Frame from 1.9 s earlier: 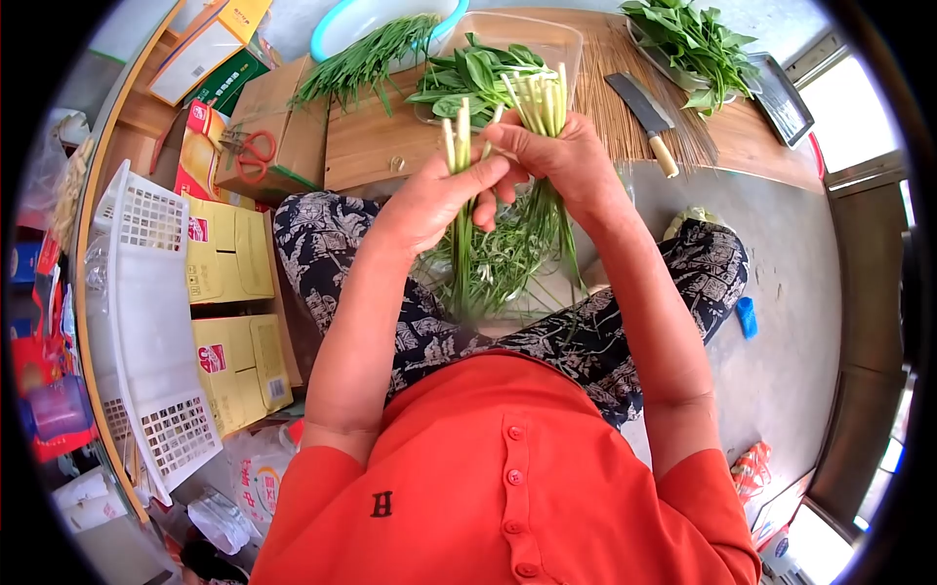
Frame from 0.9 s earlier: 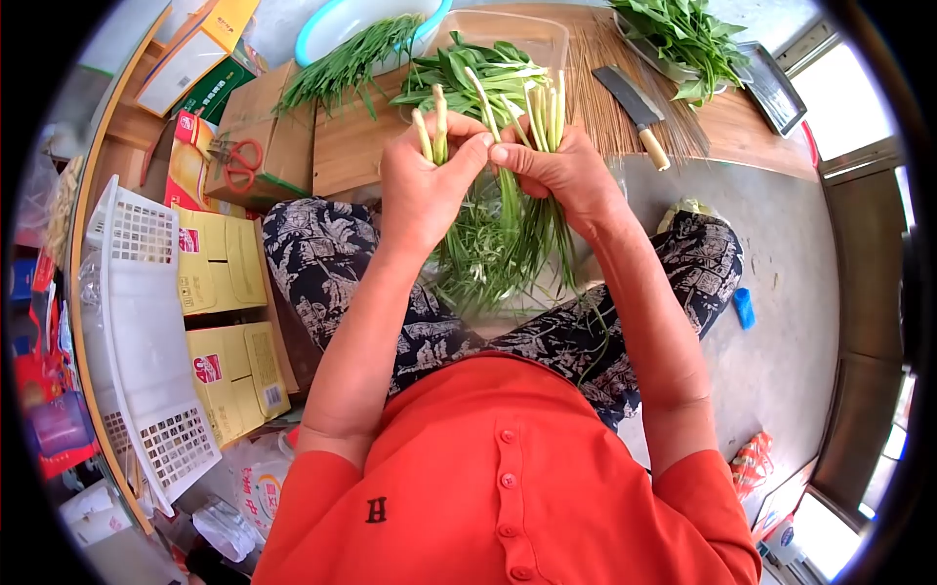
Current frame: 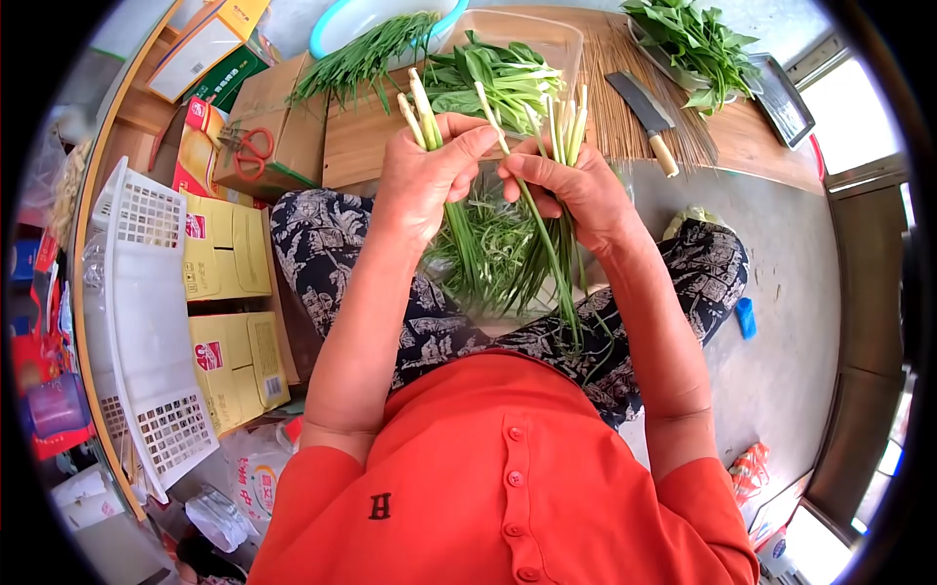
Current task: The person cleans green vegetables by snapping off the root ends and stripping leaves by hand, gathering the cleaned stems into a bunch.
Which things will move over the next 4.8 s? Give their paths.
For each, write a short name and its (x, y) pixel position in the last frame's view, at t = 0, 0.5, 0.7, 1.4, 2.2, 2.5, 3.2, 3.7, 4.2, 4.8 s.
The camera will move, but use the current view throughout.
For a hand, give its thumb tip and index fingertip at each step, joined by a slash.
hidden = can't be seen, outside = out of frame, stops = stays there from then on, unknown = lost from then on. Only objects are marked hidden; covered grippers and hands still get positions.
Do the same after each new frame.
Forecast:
large bunch of green stalks with pale ends: (558, 202) (555, 207) (558, 206) (551, 171) (592, 144) (560, 153) (546, 181) (550, 192) (541, 199) (541, 187)
small bunch of green stalks with pale ends: (444, 183) (440, 179) (392, 171) (450, 201) (399, 203) (445, 186) (450, 186) (420, 186) (430, 189) (443, 195)
left hand: (490, 133)/(487, 134) (481, 128)/(476, 136) (420, 108)/(416, 119) (505, 159)/(505, 167) (438, 144)/(442, 158) (510, 143)/(504, 136) (486, 132)/(474, 134) (481, 142)/(468, 128) (476, 128)/(483, 134) (501, 144)/(489, 137)
right hand: (513, 159)/(509, 170) (515, 153)/(503, 170) (523, 156)/(513, 177) (509, 124)/(503, 131) (563, 87)/(549, 95) (516, 104)/(513, 114) (496, 147)/(512, 150) (514, 150)/(513, 153) (500, 149)/(488, 157) (508, 130)/(508, 135)

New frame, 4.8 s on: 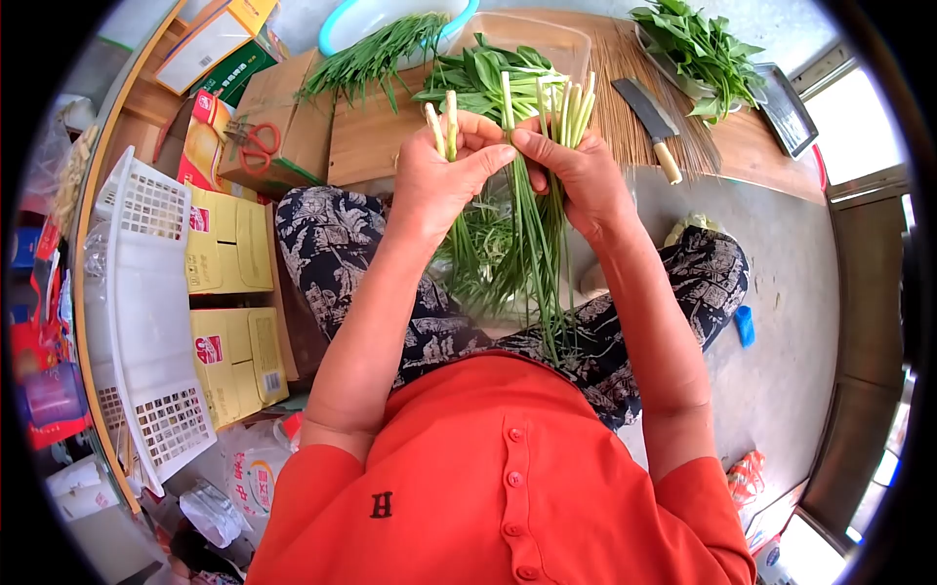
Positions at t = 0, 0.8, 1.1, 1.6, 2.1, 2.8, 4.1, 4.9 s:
large bunch of green stalks with pale ends: (549, 190) (561, 206) (557, 208) (561, 207) (552, 208) (556, 199) (567, 172) (555, 195)
small bunch of green stalks with pale ends: (452, 195) (407, 179) (437, 209) (430, 204) (445, 200) (428, 195) (462, 220) (444, 170)
left hand: (510, 146)/(499, 139) (438, 126)/(432, 129) (490, 147)/(478, 141) (473, 145)/(464, 151) (483, 136)/(494, 122) (463, 131)/(465, 135) (492, 149)/(519, 161) (483, 90)/(503, 88)
right hand: (518, 133)/(518, 138) (525, 160)/(528, 165) (524, 159)/(524, 169) (528, 156)/(522, 160) (516, 158)/(507, 166) (530, 147)/(517, 152) (531, 121)/(536, 133) (525, 155)/(522, 154)

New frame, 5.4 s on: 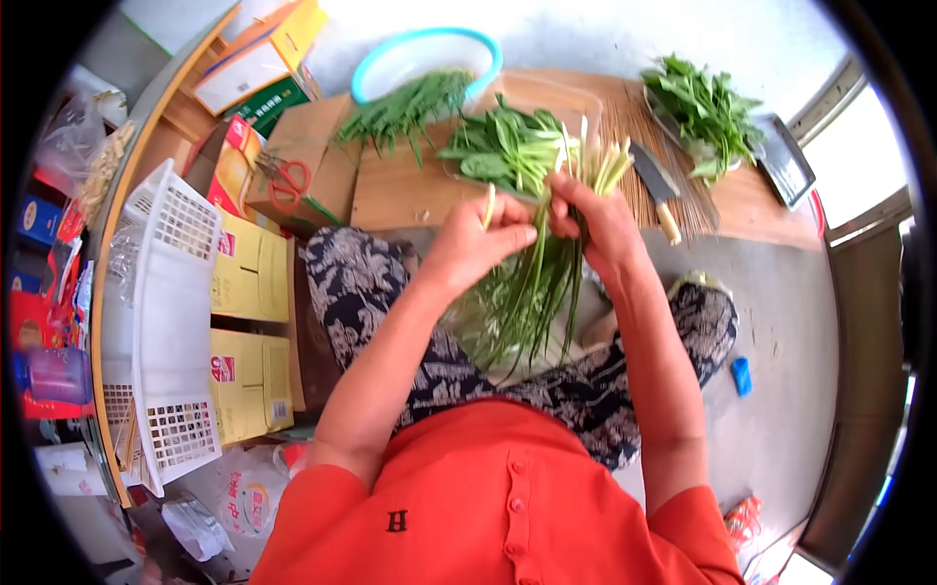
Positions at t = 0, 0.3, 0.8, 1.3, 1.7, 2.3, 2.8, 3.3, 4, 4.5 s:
large bunch of green stalks with pale ends: (568, 237) (564, 241) (577, 249) (574, 251) (571, 257) (563, 256) (567, 258) (563, 267) (555, 223) (590, 221)
small bunch of green stalks with pale ends: (482, 256) (478, 256) (494, 248) (493, 242) (473, 234) (474, 239) (462, 237) (460, 253) (482, 245) hidden
left hand: (536, 233)/(531, 228) (531, 223)/(525, 217) (539, 206)/(535, 204) (539, 201)/(540, 197) (506, 179)/(504, 173) (525, 204)/(518, 202) (498, 189)/(501, 189) (514, 198)/(514, 190) (534, 214)/(537, 207) (540, 211)/(542, 206)
right hand: (558, 176)/(556, 183) (543, 197)/(546, 197) (557, 211)/(553, 213) (557, 212)/(548, 212) (542, 224)/(545, 227) (533, 228)/(541, 227) (539, 229)/(540, 232) (535, 235)/(539, 237) (518, 196)/(517, 198) (571, 176)/(568, 178)

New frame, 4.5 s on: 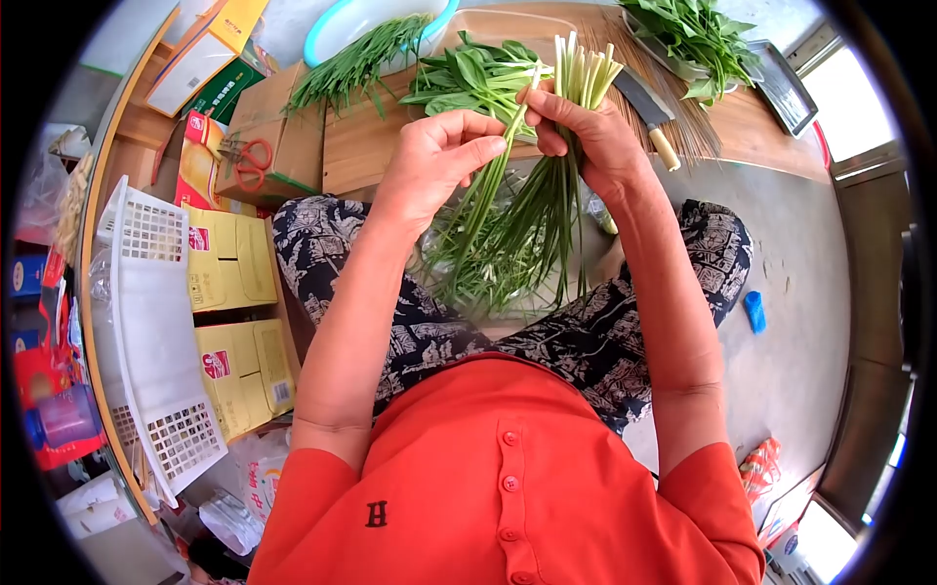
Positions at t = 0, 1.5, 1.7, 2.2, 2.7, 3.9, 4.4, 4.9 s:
large bunch of green stalks with pale ends: (564, 146) (546, 192) (546, 192) (532, 198) (539, 196) (538, 174) (530, 184) (538, 181)
left hand: (500, 141)/(504, 136) (484, 124)/(489, 132) (479, 118)/(486, 129) (463, 104)/(467, 108) (461, 109)/(477, 119) (494, 133)/(494, 136) (485, 125)/(489, 120) (481, 129)/(477, 131)
right hand: (532, 95)/(530, 100) (505, 150)/(495, 156) (510, 144)/(493, 149) (499, 157)/(485, 166) (501, 150)/(489, 164) (506, 115)/(512, 126) (499, 136)/(496, 130) (495, 145)/(500, 144)

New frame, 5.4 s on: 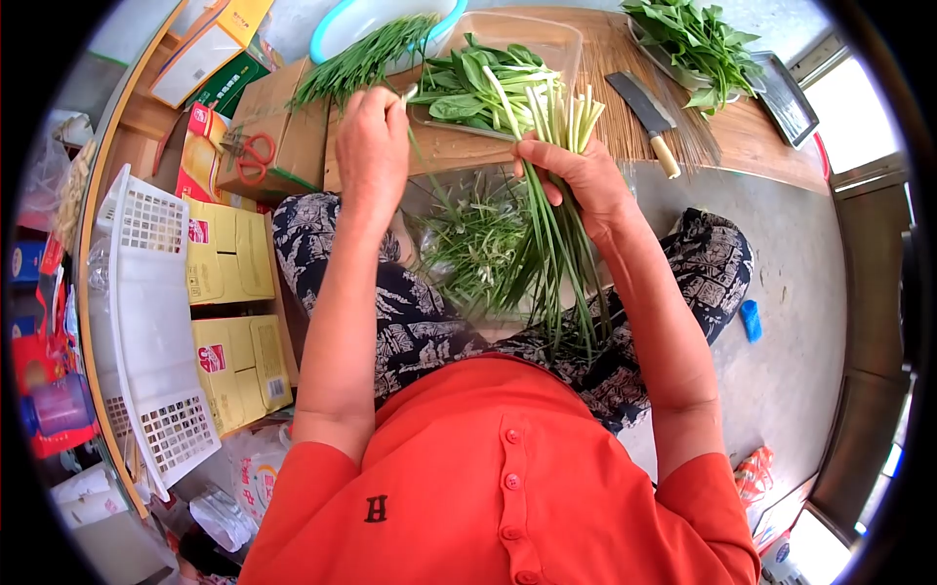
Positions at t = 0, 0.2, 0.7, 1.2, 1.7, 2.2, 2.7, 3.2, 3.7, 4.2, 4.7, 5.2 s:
large bunch of green stalks with pale ends: (555, 193) (550, 194) (545, 197) (542, 208) (515, 187) (557, 149) (592, 95) (583, 123) (637, 101) (631, 117) stops
left hand: (398, 103)/(394, 108) (487, 139)/(479, 135) (491, 120)/(491, 127) (406, 90)/(399, 100) (477, 108)/(492, 109) (415, 69)/(484, 87) (600, 182)/(548, 65) (588, 222)/(588, 221) (383, 200)/(393, 208) (457, 80)/(471, 88) (533, 94)/(544, 127) (573, 135)/(560, 146)
right hand: (523, 146)/(524, 149) (516, 150)/(515, 150) (514, 148)/(503, 147) (506, 164)/(497, 174) (476, 147)/(465, 154) (647, 18)/(637, 17) (628, 5)/(617, 11) (611, 31)/(590, 70) (737, 70)/(733, 84) (741, 70)/(739, 85) (745, 67)/(741, 78) (739, 62)/(735, 76)

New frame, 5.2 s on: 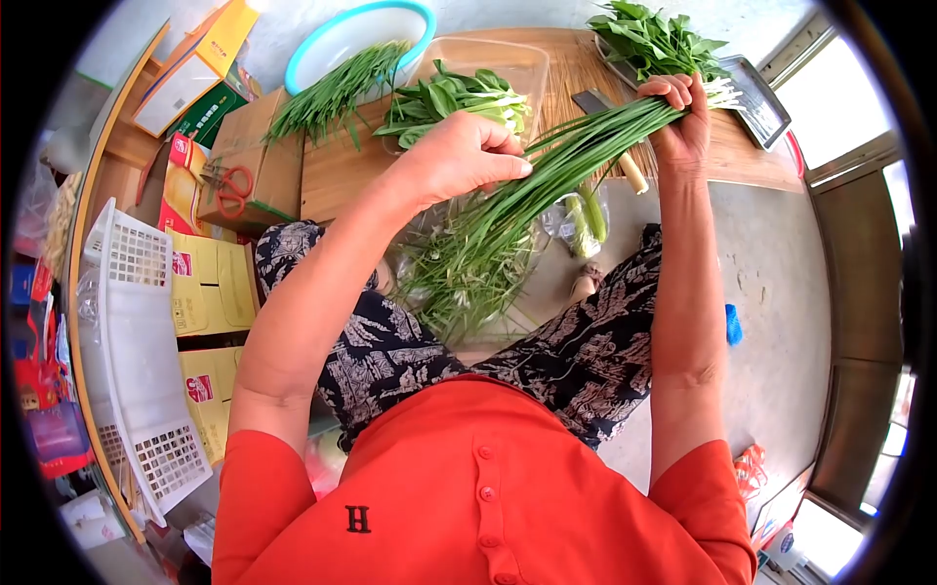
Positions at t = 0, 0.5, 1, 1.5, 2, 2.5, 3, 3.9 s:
large bunch of green stalks with pale ends: (593, 143) (596, 140) (617, 145) (593, 167) (598, 165) (589, 157) (613, 136) (612, 133)
left hand: (530, 166)/(518, 177) (520, 152)/(511, 149) (407, 142)/(424, 160) (498, 161)/(506, 180) (544, 199)/(532, 195) (495, 161)/(494, 171) (421, 224)/(419, 213) (544, 173)/(532, 161)
right hand: (698, 75)/(694, 90) (699, 74)/(694, 91) (734, 90)/(729, 105) (711, 81)/(712, 101) (713, 83)/(709, 98) (700, 78)/(697, 95) (725, 99)/(719, 111) (713, 89)/(706, 106)

